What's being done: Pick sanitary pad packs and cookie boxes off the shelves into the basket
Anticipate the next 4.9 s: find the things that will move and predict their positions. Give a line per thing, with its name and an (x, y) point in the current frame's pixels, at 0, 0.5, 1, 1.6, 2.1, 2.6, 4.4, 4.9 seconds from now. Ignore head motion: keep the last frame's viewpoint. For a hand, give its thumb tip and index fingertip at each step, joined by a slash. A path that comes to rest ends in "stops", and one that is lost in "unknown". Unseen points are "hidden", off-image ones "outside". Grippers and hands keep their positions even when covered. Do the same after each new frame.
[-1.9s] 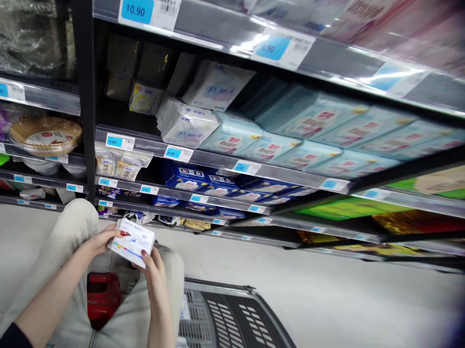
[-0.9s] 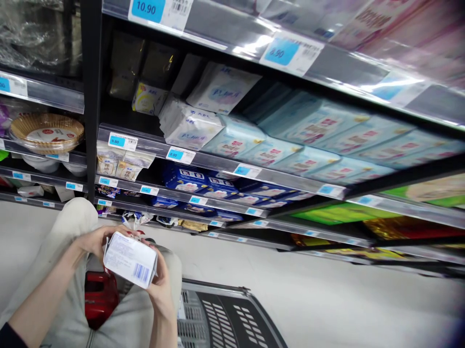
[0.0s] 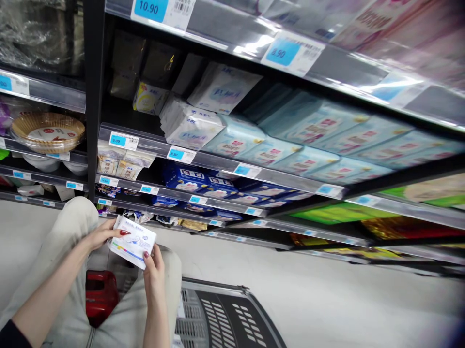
right hand: (143, 249)/(142, 241) (143, 245)/(137, 239) (147, 251)/(146, 236) (146, 251)/(153, 236) unknown

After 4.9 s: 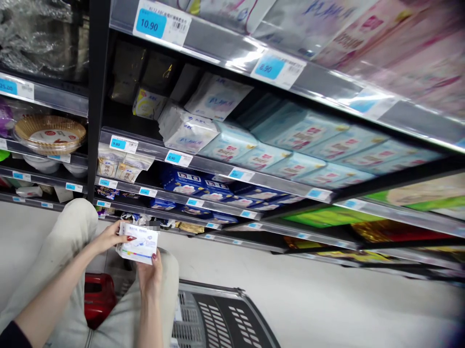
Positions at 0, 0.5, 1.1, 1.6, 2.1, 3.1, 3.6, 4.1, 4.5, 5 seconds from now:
white and yellow sanitary pad pack: (138, 244) (140, 254) (135, 243) (130, 239) (128, 243) (132, 238) (118, 231) (126, 237) (132, 239) (143, 246)
left hand: (132, 239)/(132, 225) (124, 267)/(138, 237) (132, 239)/(131, 228) (129, 225)/(129, 234) (128, 225)/(128, 237) (127, 230)/(127, 224) (113, 216)/(120, 220) unknown
right hand: (152, 252)/(148, 244) (136, 265)/(148, 240) (139, 253)/(141, 244) (145, 249)/(140, 245) (144, 247)/(138, 244) (144, 251)/(143, 239) (150, 252)/(142, 236) (152, 255)/(142, 240) (140, 253)/(141, 242) (147, 252)/(138, 247)

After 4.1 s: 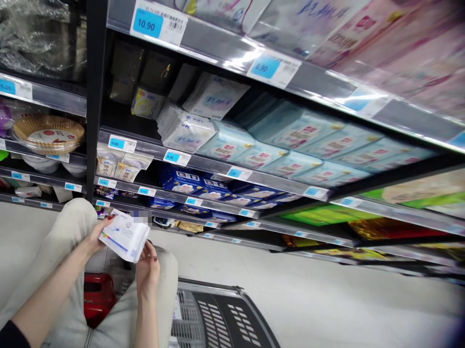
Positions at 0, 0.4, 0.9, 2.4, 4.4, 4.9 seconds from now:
white and yellow sanitary pad pack: (125, 236) (131, 238) (142, 245) (136, 244) hidden hidden
white and yellow sanitary pad pack: (147, 103) hidden hidden hidden (132, 102) (137, 109)
right hand: (151, 254)/(141, 239) (139, 252)/(140, 241) (146, 251)/(137, 246) (131, 262)/(145, 240) (134, 112)/(132, 100) (135, 113)/(135, 99)

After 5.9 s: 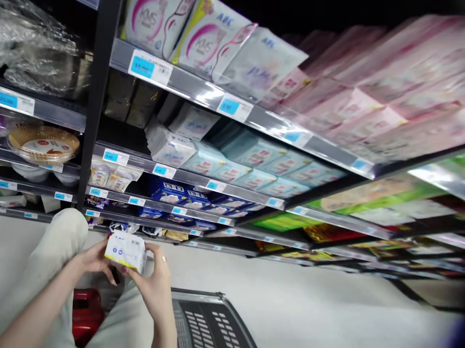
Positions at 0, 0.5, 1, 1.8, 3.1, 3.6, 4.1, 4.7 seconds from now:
white and yellow sanitary pad pack: (126, 251) (128, 260) (126, 238) (130, 260) (128, 258) (124, 260) (121, 269) (131, 259)
left hand: (114, 237)/(130, 254) (121, 244)/(130, 251) (123, 245)/(124, 228) (126, 257)/(128, 247) (125, 252)/(124, 244) (123, 244)/(119, 242) (123, 241)/(117, 265) (123, 240)/(124, 240)

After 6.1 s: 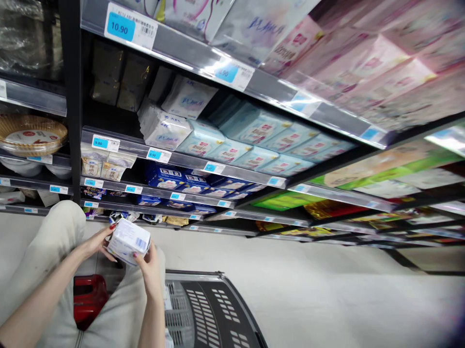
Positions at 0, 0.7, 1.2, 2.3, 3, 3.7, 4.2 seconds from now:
white and yellow sanitary pad pack: (129, 242) (123, 244) (122, 245) (120, 244) (129, 245) (128, 246) (120, 251)
left hand: (118, 227)/(123, 232) (116, 231)/(117, 232) (116, 231)/(117, 233) (116, 224)/(122, 235) (116, 246)/(121, 221) (115, 245)/(121, 222) unknown
right hand: (134, 250)/(136, 236) (137, 240)/(131, 252) (136, 241)/(131, 252) (130, 266)/(137, 230) (138, 251)/(142, 237) (137, 253)/(142, 239) (125, 270)/(138, 236)

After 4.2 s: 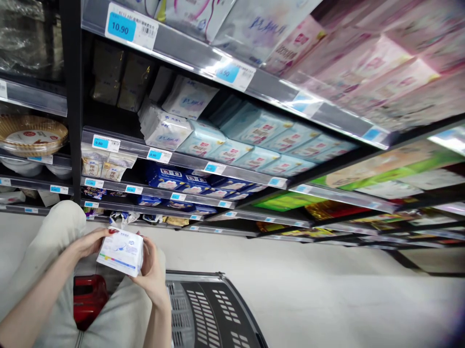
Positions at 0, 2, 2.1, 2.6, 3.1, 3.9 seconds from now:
white and yellow sanitary pad pack: (121, 251) (114, 241) (117, 241) (128, 238) (135, 251) (124, 241)
right hand: (125, 270)/(139, 237) (116, 246)/(133, 228) (124, 245)/(134, 228) (144, 243)/(130, 233) (144, 241)/(126, 234) (133, 247)/(137, 231)

